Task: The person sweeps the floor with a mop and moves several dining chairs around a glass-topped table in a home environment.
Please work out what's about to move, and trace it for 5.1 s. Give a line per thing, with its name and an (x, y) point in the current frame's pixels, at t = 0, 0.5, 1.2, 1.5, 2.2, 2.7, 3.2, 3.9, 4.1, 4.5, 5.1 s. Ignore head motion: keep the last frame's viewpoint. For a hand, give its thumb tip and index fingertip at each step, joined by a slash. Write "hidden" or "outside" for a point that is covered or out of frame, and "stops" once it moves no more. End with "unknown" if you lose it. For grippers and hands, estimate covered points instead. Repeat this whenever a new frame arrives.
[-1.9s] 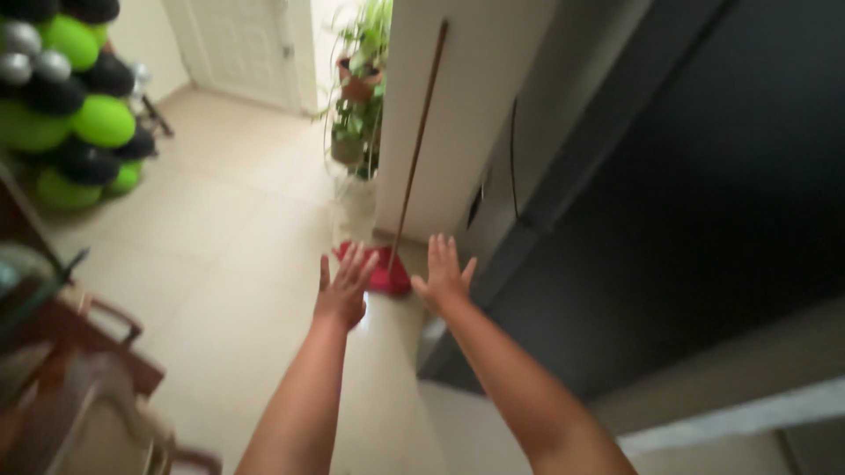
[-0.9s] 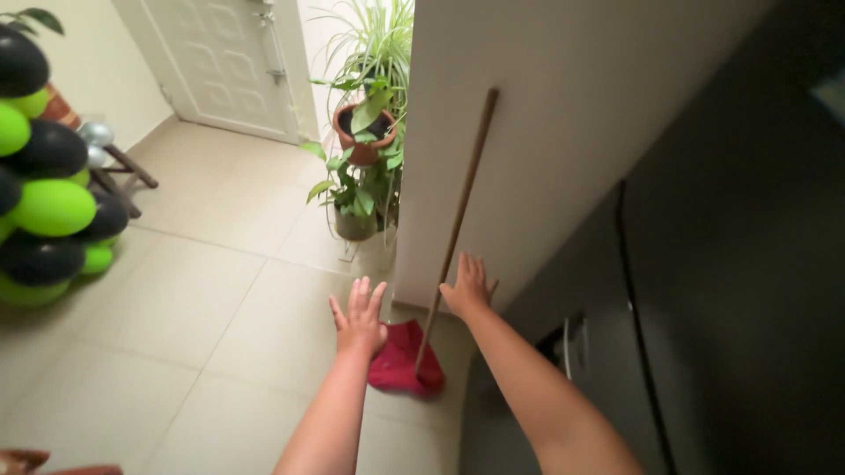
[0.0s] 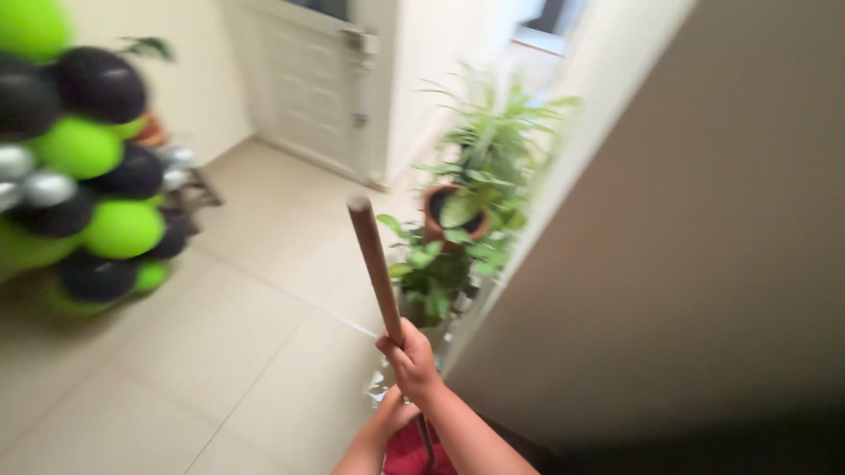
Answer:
mop with wooden handle and red cloth head: (403, 363) (206, 455) outside outside hidden hidden hidden hidden hidden hidden hidden
left hand: (430, 400)/(428, 371) (258, 433)/(264, 460) outside outside unknown
right hand: (381, 342)/(385, 343) (115, 440)/(133, 432) outside unknown

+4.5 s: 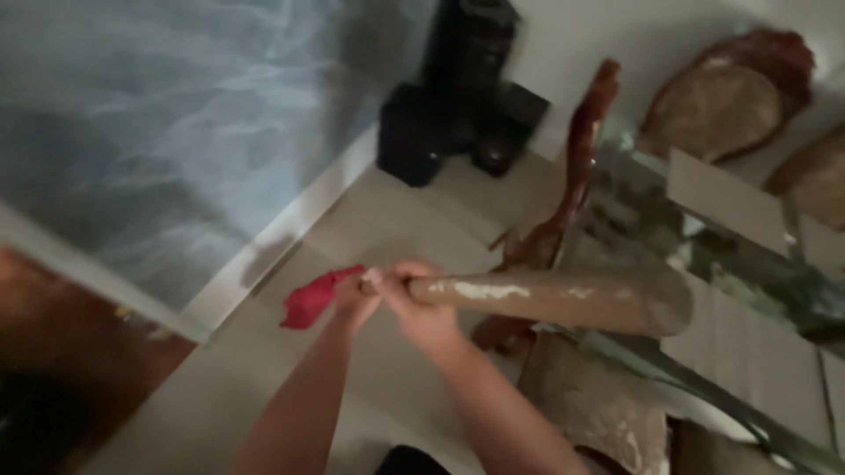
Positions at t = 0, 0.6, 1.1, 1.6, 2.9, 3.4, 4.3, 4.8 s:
mop with wooden handle and red cloth head: (368, 286) (458, 147) (516, 130) (520, 177) (524, 170) (503, 165) (528, 198) (428, 168)
left hand: (376, 279)/(371, 281) (466, 187)/(456, 190) (520, 169)/(518, 165) (513, 217)/(505, 213) (524, 220)/(519, 219) (500, 214)/(498, 215) (532, 256)/(522, 252) (436, 206)/(422, 219)
right hand: (376, 277)/(386, 289) (479, 93)/(485, 101) (508, 124)/(509, 125) (508, 195)/(504, 206) (541, 178)/(545, 186) (527, 180)/(528, 185) (565, 210)/(569, 216) (457, 201)/(460, 204)

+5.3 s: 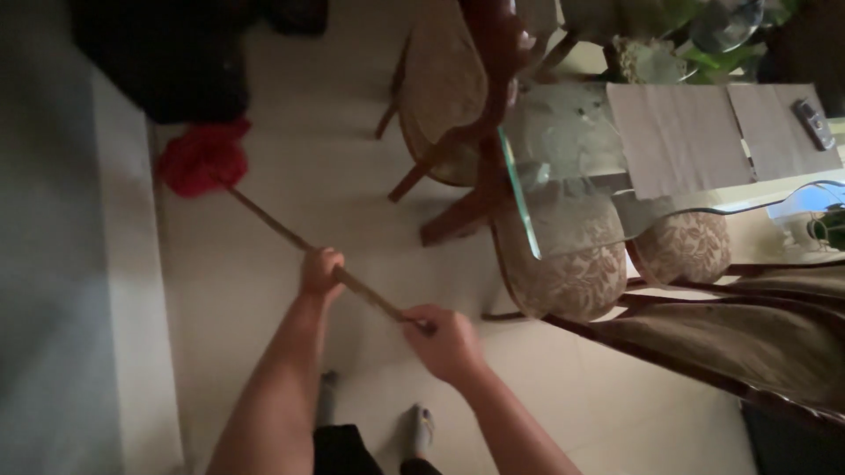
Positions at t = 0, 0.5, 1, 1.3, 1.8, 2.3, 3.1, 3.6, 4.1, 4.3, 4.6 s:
mop with wooden handle and red cloth head: (298, 243) (355, 271) (284, 234) (272, 296) (209, 284) (265, 338) (352, 473) (431, 289) (431, 332) (378, 387) (309, 418)
left hand: (352, 261)/(332, 272) (393, 286)/(375, 296) (327, 263)/(314, 260) (325, 322)/(313, 332) (256, 301)/(250, 298) (323, 312)/(313, 321) (368, 397)/(370, 405) (447, 279)/(446, 284) (456, 311)/(451, 320) (408, 348)/(407, 359) (339, 382)/(339, 390)
right hand: (405, 327)/(406, 316) (458, 362)/(458, 354) (341, 302)/(344, 298) (337, 396)/(339, 390) (245, 374)/(251, 363) (416, 431)/(417, 409) outside (609, 407)/(591, 447) (695, 439)/outside (634, 467)/outside outside

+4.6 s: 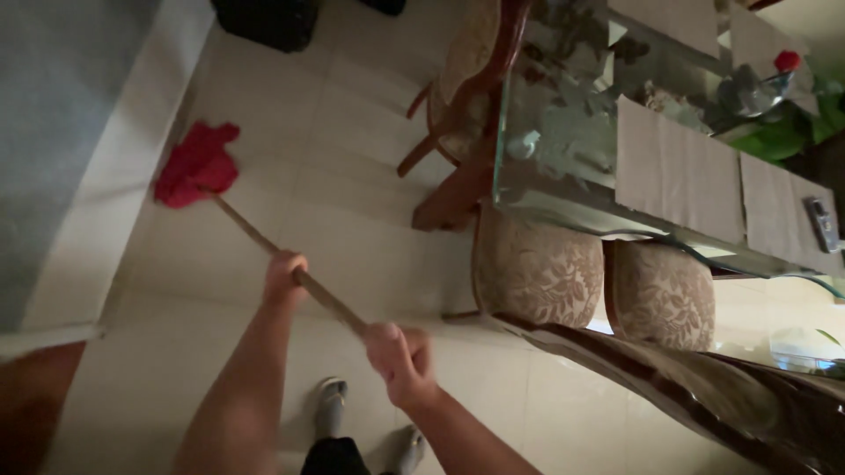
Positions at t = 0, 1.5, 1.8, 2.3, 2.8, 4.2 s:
mop with wooden handle and red cloth head: (267, 245) (295, 448) outside outside outside (72, 472)
left hand: (304, 268)/(302, 271) (344, 439)/(347, 447) outside outside outside outside
right hand: (400, 338)/(395, 370) outside outside outside outside outside

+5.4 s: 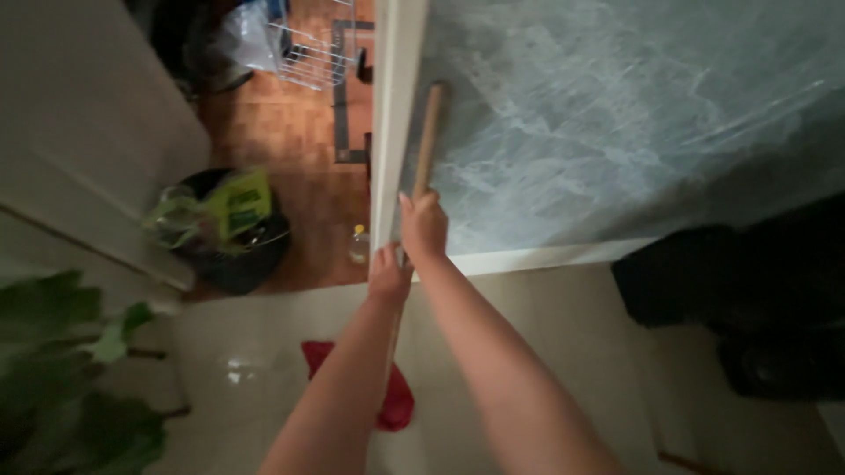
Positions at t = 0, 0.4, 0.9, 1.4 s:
left hand: (413, 257)/(397, 241) (284, 352)/(261, 339) outside outside
right hand: (402, 196)/(423, 196) (345, 328)/(382, 298) (183, 442)/(180, 385) (122, 377)/(126, 382)

